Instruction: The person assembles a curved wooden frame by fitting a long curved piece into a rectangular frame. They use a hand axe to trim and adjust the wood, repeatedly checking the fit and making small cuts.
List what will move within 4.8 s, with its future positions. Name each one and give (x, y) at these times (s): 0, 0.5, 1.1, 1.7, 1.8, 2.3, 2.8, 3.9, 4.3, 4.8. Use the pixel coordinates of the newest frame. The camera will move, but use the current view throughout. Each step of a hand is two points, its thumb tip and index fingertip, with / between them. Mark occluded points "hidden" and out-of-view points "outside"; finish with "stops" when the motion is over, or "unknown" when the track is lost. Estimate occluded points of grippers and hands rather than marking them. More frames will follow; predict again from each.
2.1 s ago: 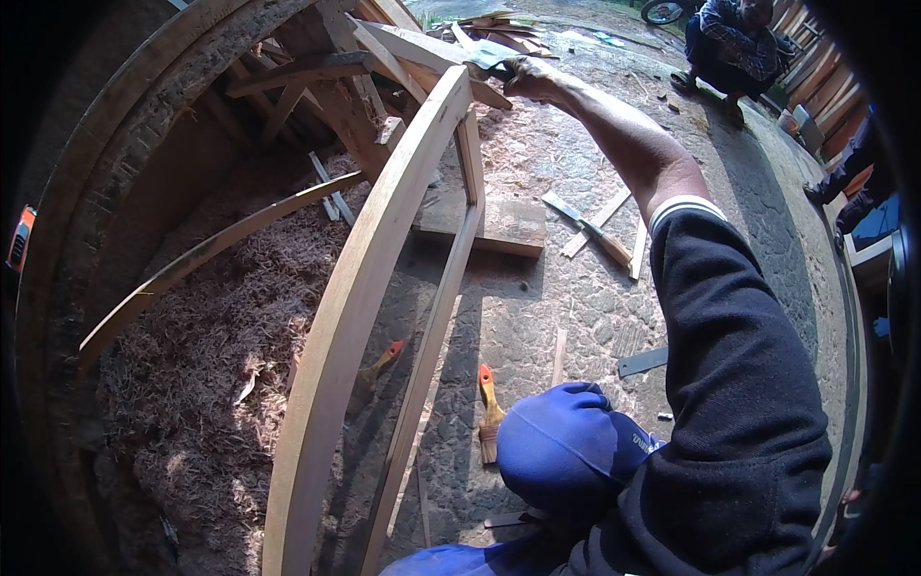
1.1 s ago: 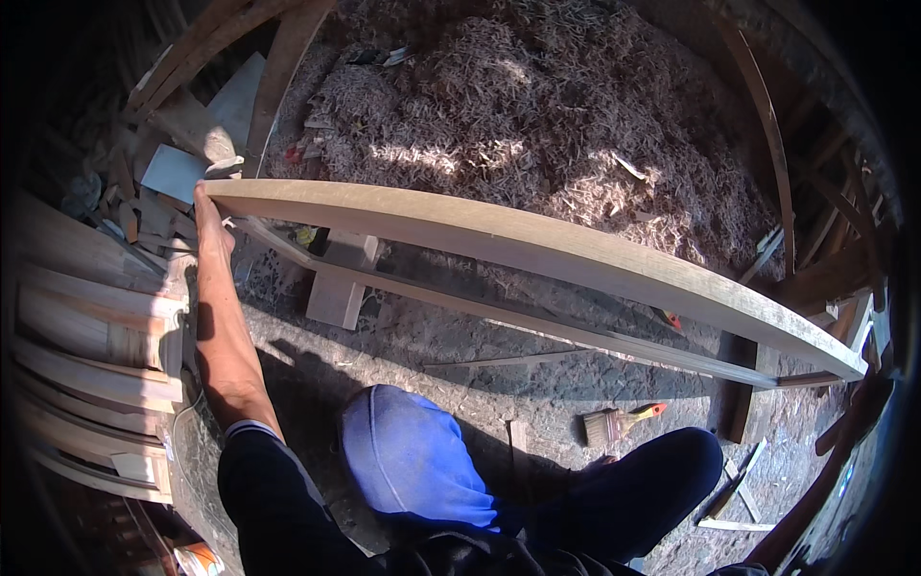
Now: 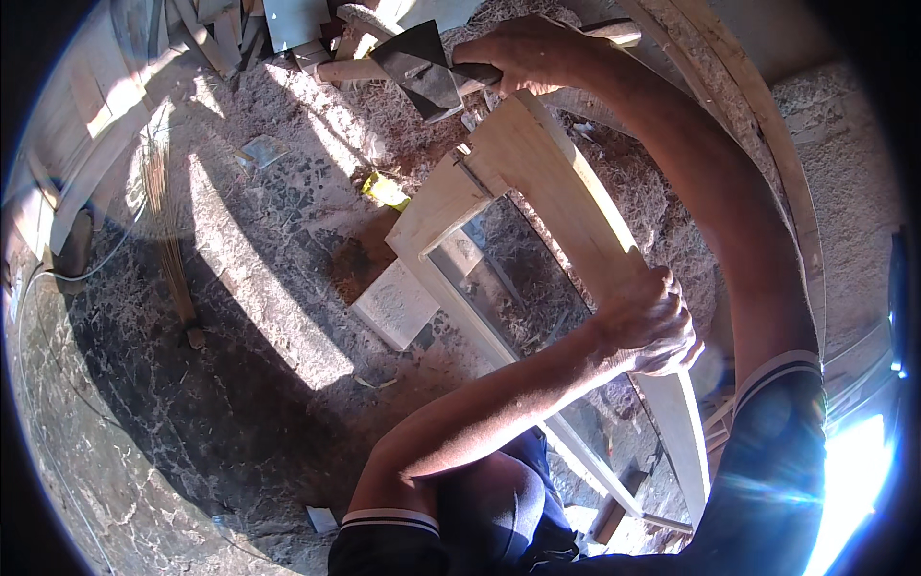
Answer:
wooden frame with glass pane: (590, 238) (591, 236) (598, 232) (618, 228) (616, 230) (650, 254) (645, 243) (631, 250) (617, 228) (621, 230)
hand axe with wooden handle: (443, 75) (427, 101) (430, 109) (600, 95) (599, 95) (622, 84) (640, 75) (635, 96) (620, 84) (436, 86)
left hand: (684, 333)/(659, 315) (675, 343)/(668, 331) (680, 336)/(680, 320) (673, 307)/(665, 308) (677, 308)/(674, 301) (544, 76)/(531, 76) (539, 73)/(547, 72) (525, 102)/(518, 87) (682, 333)/(671, 303) (692, 327)/(676, 315)
right hand: (506, 84)/(464, 58) (477, 108)/(427, 88) (484, 114)/(446, 88) (585, 124)/(584, 115) (579, 130)/(578, 113) (596, 108)/(600, 106) (612, 107)/(612, 100) (615, 136)/(620, 110) (602, 134)/(608, 113) (488, 115)/(452, 81)

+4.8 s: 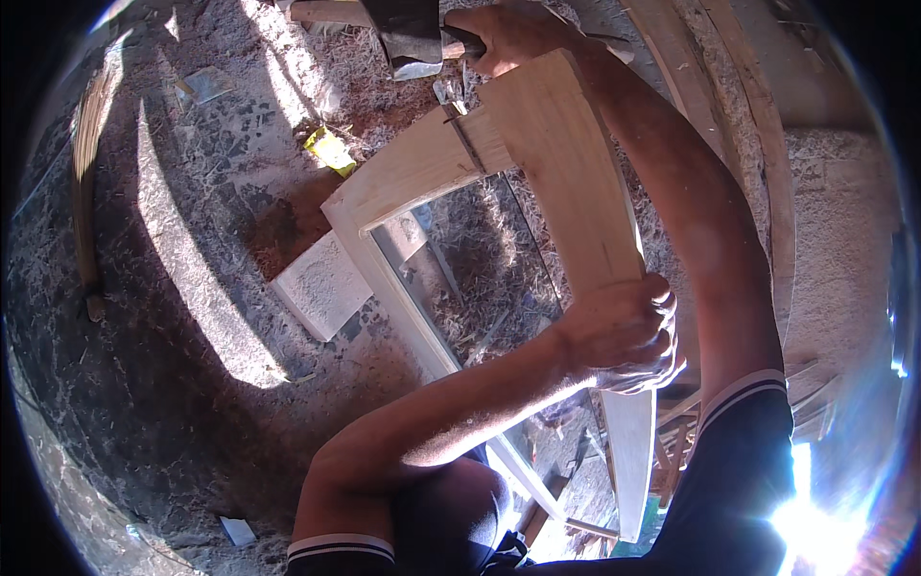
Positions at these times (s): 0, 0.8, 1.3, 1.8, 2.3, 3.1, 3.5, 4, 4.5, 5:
wooden frame with glass pane: (597, 238) (592, 241) (588, 233) (583, 235) (573, 237) (566, 242) (564, 243) (602, 365) (563, 390) (614, 468)
hand axe with wooden handle: (424, 39) (424, 74) (681, 98) (669, 120) (641, 113) (636, 110) (631, 97) (623, 93) (741, 470) (669, 545)
left hand: (660, 352)/(644, 337) (657, 350)/(646, 340) (643, 344)/(637, 349) (638, 339)/(630, 340) (641, 340)/(627, 337) (644, 335)/(613, 334) (642, 331)/(615, 334) (621, 313)/(596, 313) (566, 313)/(572, 257) (603, 432)/(600, 413)
right hand: (474, 83)/(443, 38) (484, 93)/(449, 63) (651, 119)/(649, 97) (629, 156)/(651, 106) (624, 149)/(640, 105) (599, 149)/(614, 101) (587, 149)/(603, 104) (579, 150)/(601, 120) (683, 459)/(694, 447) (650, 529)/(649, 534)

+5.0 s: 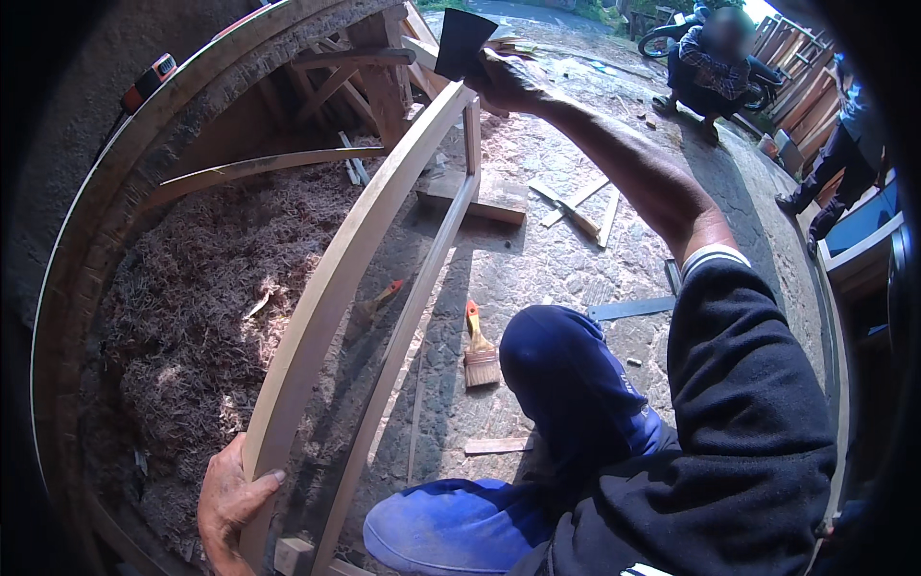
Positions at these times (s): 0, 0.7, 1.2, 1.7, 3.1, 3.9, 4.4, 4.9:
wooden frame with glass pane: (328, 288) (358, 234) (357, 231) (358, 235) (352, 265) (370, 255) (299, 184) (230, 299)
hand axe with wooden handle: (466, 53) (459, 61) (457, 58) (458, 46) (529, 292) stops
left hand: (279, 479)/(267, 448) (291, 450)/(281, 445) (285, 452)/(274, 446) (286, 454)/(276, 449) (287, 449)/(246, 435) (383, 387)/(392, 366) (277, 468)/(268, 457) unknown
right hand: (448, 78)/(462, 69) (455, 72)/(471, 68) (460, 71)/(476, 68) (466, 71)/(483, 69) (389, 301)/(341, 272) (356, 341)/(307, 330) (217, 382)/(104, 284) (219, 242)/(234, 21)

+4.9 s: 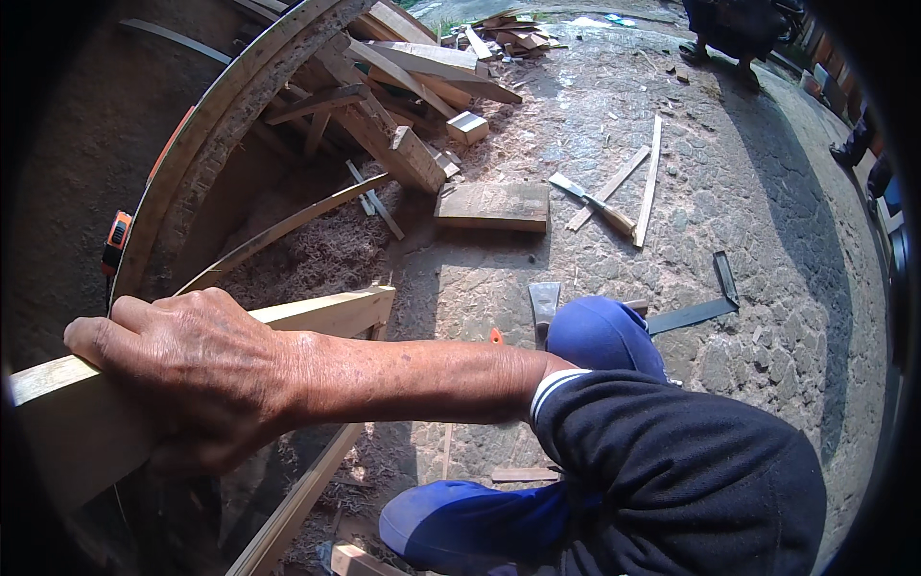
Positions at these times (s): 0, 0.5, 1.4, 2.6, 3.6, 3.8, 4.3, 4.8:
wooden frame with glass pane: (230, 418) (271, 251) (333, 279) (354, 457) (350, 294) (355, 270) (347, 255) (343, 255)
right hand: (181, 452)/(97, 335) (218, 248)/(303, 117) (415, 378)/(416, 386) (435, 371)/(435, 373) (465, 215)/(483, 207) (464, 255)/(480, 270) (443, 279)/(443, 289) (445, 281)/(445, 291)

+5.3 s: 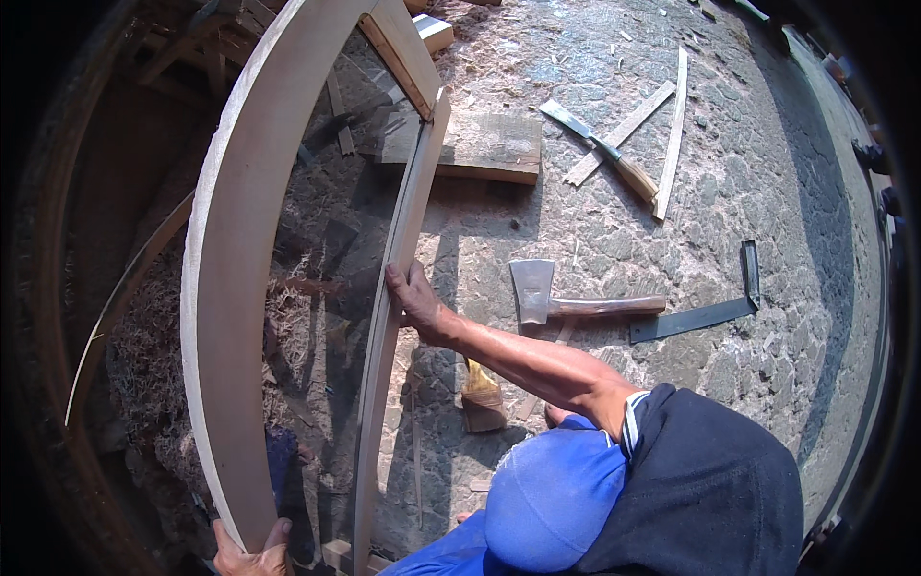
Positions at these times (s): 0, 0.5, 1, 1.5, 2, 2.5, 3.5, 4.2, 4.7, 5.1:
wooden frame with glass pane: (237, 259) (248, 265) (258, 263) (257, 277) (253, 282) (279, 486) (303, 547) (281, 538) (276, 536) (284, 528)
left hand: (277, 523)/(244, 514) (287, 517)/(250, 514) (287, 516)/(252, 515) (290, 514)/(253, 514) (283, 517)/(251, 511) (305, 477)/(248, 476) (369, 555)/(362, 521) (357, 550)/(355, 511) stops
right hand: (390, 265)/(392, 267) (396, 264)/(395, 269) (396, 265)/(398, 270) (398, 269)/(399, 273) (395, 268)/(397, 274) (397, 244)/(412, 191) (301, 559)/(256, 559) (277, 530)/(238, 522) (275, 537)/(238, 523) (281, 527)/(244, 520)

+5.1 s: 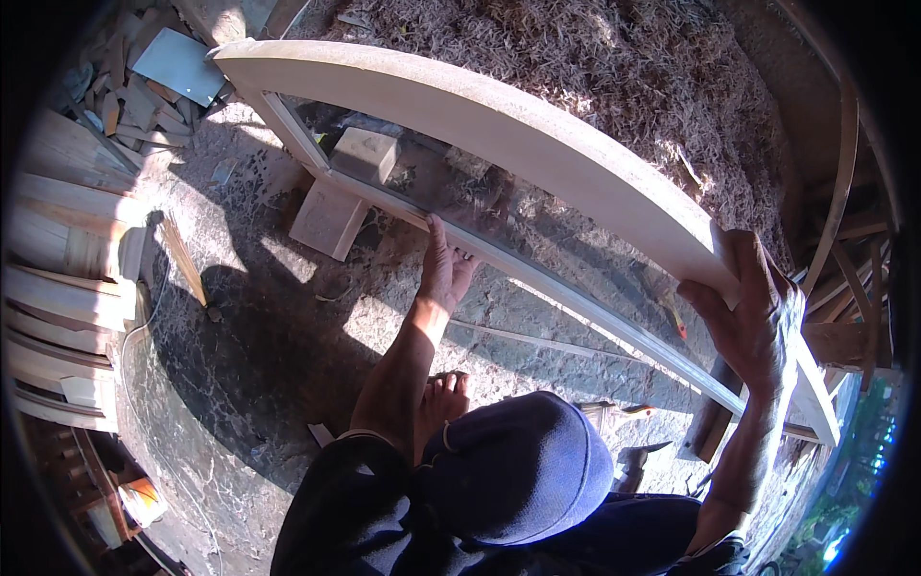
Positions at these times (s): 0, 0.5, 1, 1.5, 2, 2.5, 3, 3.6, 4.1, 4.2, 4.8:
wooden frame with glass pane: (532, 151) (593, 199) (707, 287) (766, 327) (774, 324) (775, 322) (771, 323) (791, 369) stops
hand axe with wooden handle: (636, 462) (636, 462) (636, 462) (636, 462) (636, 462) (636, 462) (636, 462) (634, 460) (800, 487) (824, 460) hidden
left hand: (426, 220)/(454, 214) (418, 216)/(445, 205) (418, 185)/(400, 172) (602, 209)/(609, 152) (735, 333)/(758, 302) (725, 326)/(742, 275) (711, 315)/(734, 261) (760, 367)/(756, 335) stops
right hand: (686, 284)/(715, 236) (682, 293)/(721, 238) (672, 249)/(686, 234) (724, 318)/(753, 295) (718, 389)/(695, 363) (713, 378)/(691, 351) (713, 382)/(688, 355) (610, 467)/(624, 467) (784, 474)/(797, 472) (804, 464)/(822, 457) (812, 449)/(830, 435)

